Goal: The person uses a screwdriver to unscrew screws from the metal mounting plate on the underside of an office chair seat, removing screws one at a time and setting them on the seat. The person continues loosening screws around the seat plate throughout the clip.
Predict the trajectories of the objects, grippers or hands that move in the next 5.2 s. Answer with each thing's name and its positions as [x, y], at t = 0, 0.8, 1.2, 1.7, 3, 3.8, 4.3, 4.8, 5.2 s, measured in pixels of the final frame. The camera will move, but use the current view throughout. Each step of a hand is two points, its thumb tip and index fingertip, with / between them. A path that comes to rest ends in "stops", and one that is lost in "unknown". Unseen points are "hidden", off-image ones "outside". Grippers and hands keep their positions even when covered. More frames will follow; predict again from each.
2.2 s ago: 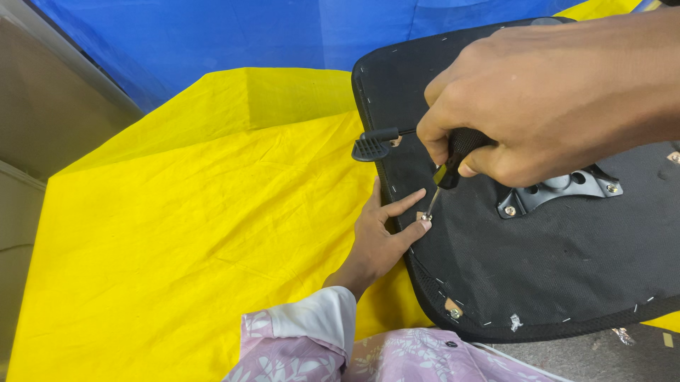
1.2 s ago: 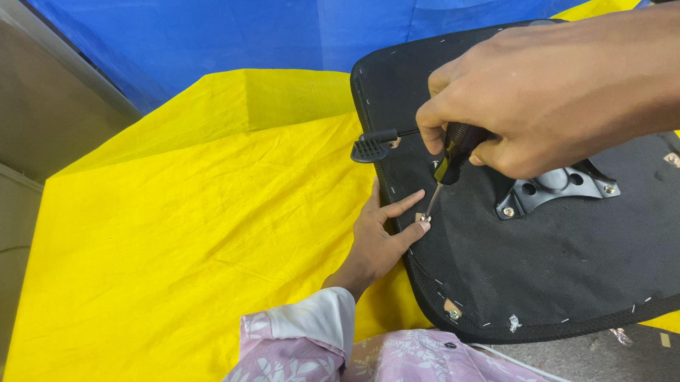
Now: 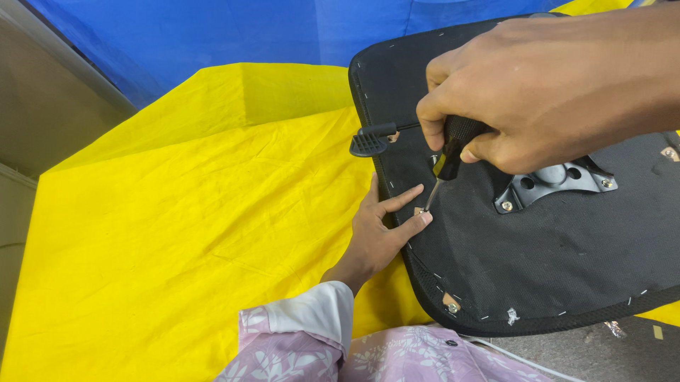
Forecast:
black and yellow screwdriver: [447, 166] [448, 173] [450, 174] [446, 180] [447, 172] [453, 168] [451, 181] [450, 171] [456, 170]
left hand: [429, 221]/[421, 191] [428, 228]/[424, 211] [427, 224]/[423, 207] [430, 224]/[424, 208] [429, 223]/[422, 208] [428, 225]/[422, 207] stops
right hand: [480, 161]/[456, 145] [471, 169]/[454, 156] [492, 174]/[462, 159] [467, 172]/[462, 163] [469, 166]/[462, 145] [473, 163]/[453, 143] [458, 180]/[449, 163] [474, 156]/[470, 149] [489, 166]/[475, 154]

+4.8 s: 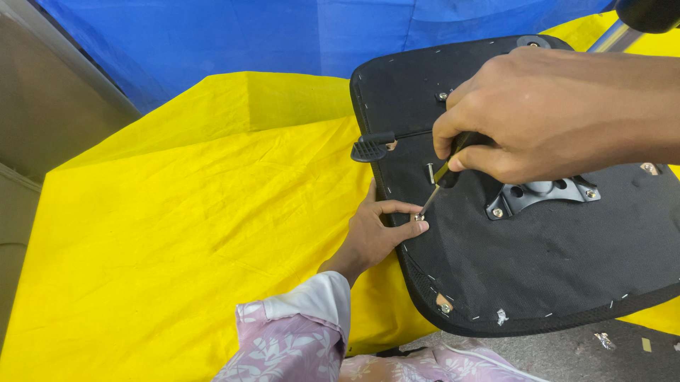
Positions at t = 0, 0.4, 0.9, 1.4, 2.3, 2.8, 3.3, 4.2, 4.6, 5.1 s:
right hand: [469, 163]/[465, 156] [483, 173]/[470, 162] [482, 175]/[461, 166] [483, 175]/[466, 161] [479, 163]/[472, 152] [480, 169]/[470, 154] [488, 177]/[469, 152] [470, 168]/[469, 155] [486, 181]/[474, 164] [489, 181]/[472, 157]

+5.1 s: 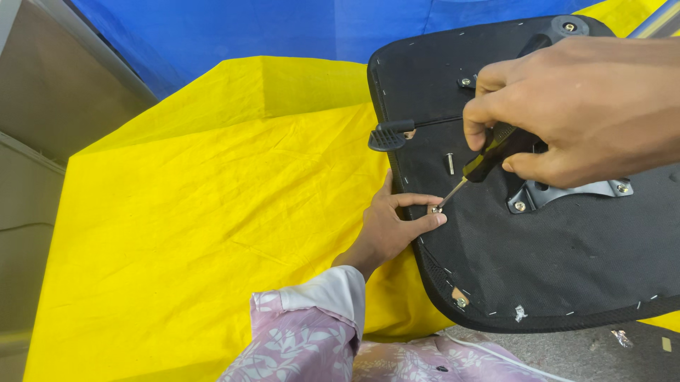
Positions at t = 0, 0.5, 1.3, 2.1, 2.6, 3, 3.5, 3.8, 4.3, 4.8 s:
right hand: [511, 170]/[493, 144] [510, 162]/[505, 144] [522, 170]/[499, 144] [510, 160]/[491, 145] [514, 160]/[490, 137] [501, 155]/[510, 134] [500, 154]/[511, 140] [522, 173]/[494, 141] [502, 157]/[499, 130] [512, 165]/[501, 149]

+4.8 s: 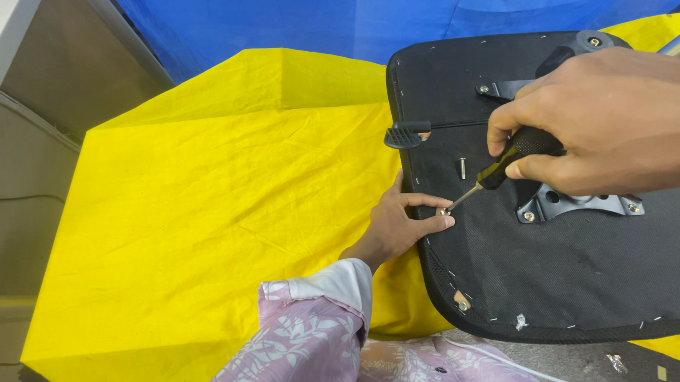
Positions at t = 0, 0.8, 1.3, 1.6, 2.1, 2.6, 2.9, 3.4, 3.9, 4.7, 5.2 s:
right hand: [525, 173]/[515, 157] [535, 165]/[530, 156] [517, 169]/[514, 148] [518, 177]/[508, 146] [520, 175]/[506, 154] [511, 154]/[529, 150] [536, 174]/[516, 148] [509, 157]/[519, 145] [513, 158]/[521, 138] [496, 163]/[495, 154] [510, 164]/[493, 150]

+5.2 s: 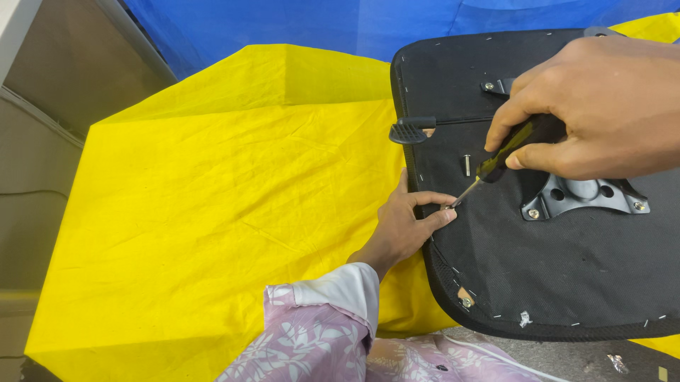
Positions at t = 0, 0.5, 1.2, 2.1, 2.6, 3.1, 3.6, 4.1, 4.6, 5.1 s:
right hand: [516, 163]/[499, 148] [528, 163]/[517, 139] [527, 167]/[514, 147] [518, 164]/[515, 141] [528, 174]/[517, 153] [514, 174]/[512, 151] [508, 158]/[509, 151] [512, 160]/[510, 144] [518, 171]/[506, 149] [534, 173]/[515, 153]

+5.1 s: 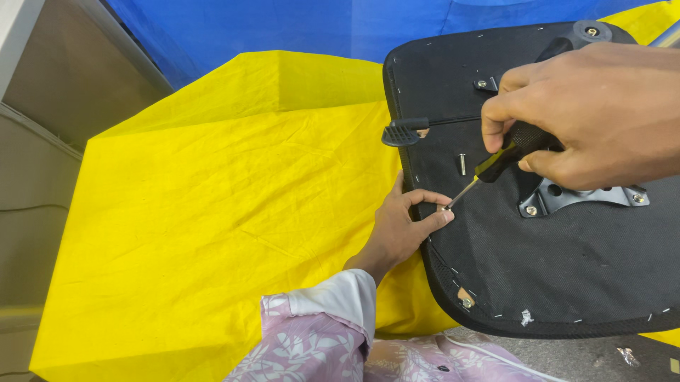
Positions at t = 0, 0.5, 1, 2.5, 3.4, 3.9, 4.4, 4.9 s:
right hand: [530, 168]/[510, 149] [510, 166]/[500, 149] [505, 156]/[504, 141] [503, 158]/[513, 145] [519, 161]/[501, 144] [514, 162]/[496, 138] [512, 165]/[498, 145] [512, 165]/[504, 143]

